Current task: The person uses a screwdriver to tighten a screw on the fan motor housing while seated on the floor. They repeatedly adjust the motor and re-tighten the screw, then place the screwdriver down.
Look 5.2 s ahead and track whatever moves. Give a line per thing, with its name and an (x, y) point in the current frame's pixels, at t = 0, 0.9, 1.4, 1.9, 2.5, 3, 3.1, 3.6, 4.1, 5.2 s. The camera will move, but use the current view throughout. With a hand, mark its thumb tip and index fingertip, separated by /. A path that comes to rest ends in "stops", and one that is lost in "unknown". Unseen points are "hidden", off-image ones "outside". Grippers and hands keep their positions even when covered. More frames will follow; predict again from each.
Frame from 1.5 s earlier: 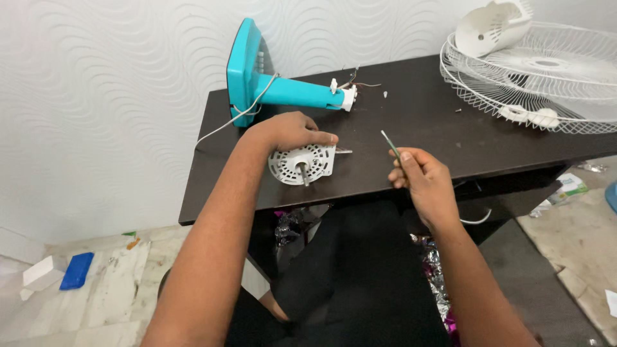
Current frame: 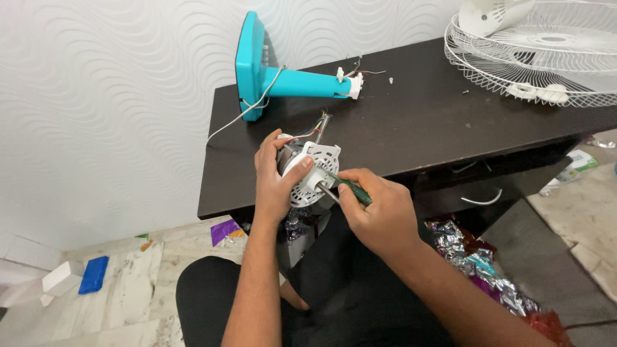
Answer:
green-handled screwdriver: (345, 184) (345, 184) (347, 187) (349, 185) (350, 178) (352, 176) stops
right hand: (343, 188)/(343, 175) (342, 190)/(343, 177) (346, 194)/(351, 180) (344, 191)/(352, 180) (345, 188)/(352, 179) (345, 186)/(354, 178) (345, 182)/(354, 181) (346, 184)/(352, 177) (347, 182)/(351, 179) (346, 174)/(354, 174)

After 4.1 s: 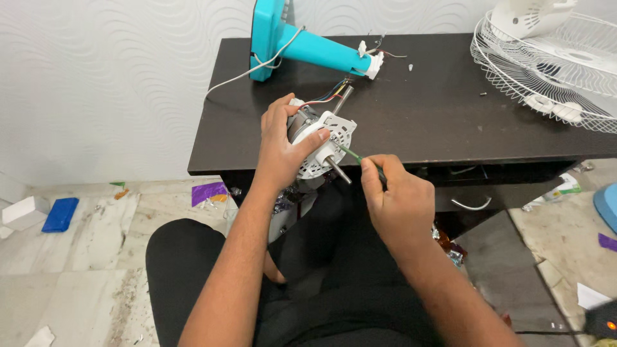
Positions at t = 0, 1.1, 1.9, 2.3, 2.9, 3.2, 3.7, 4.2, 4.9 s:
fan motor with white perforated cover: (317, 142) (318, 142) (320, 142) (321, 147) (319, 150) stops
green-handled screwdriver: (362, 160) (365, 157) (363, 156) (363, 162) (359, 167) (356, 168) (355, 164) (355, 170) (358, 176)
left hand: (326, 133)/(303, 111) (324, 134)/(301, 111) (327, 140)/(290, 101) (325, 148)/(292, 93) (325, 157)/(310, 103) (323, 157)/(309, 106) (322, 158)/(310, 109) (324, 164)/(313, 112) (325, 164)/(314, 114)
right hand: (365, 162)/(369, 160) (365, 154)/(373, 156) (360, 162)/(368, 148) (364, 160)/(365, 162) (355, 172)/(357, 158) (355, 171)/(352, 160) (354, 172)/(355, 161) (359, 174)/(343, 176) (366, 170)/(351, 170)

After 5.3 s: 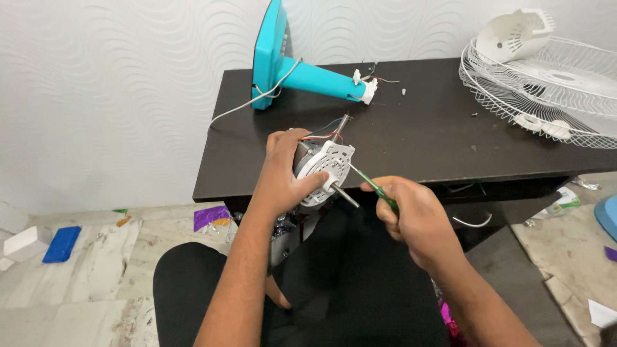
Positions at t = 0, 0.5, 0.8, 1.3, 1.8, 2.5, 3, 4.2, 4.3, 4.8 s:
green-handled screwdriver: (374, 186) (361, 184) (360, 183) (362, 182) (354, 185) (357, 188) (355, 187) (361, 184) (359, 182) (391, 156)
right hand: (389, 185)/(367, 190) (360, 192)/(358, 181) (359, 192)/(358, 180) (361, 190)/(359, 176) (357, 198)/(358, 178) (365, 186)/(342, 188) (357, 191)/(358, 186) (362, 178)/(353, 187) (360, 178)/(353, 185) (389, 157)/(391, 156)

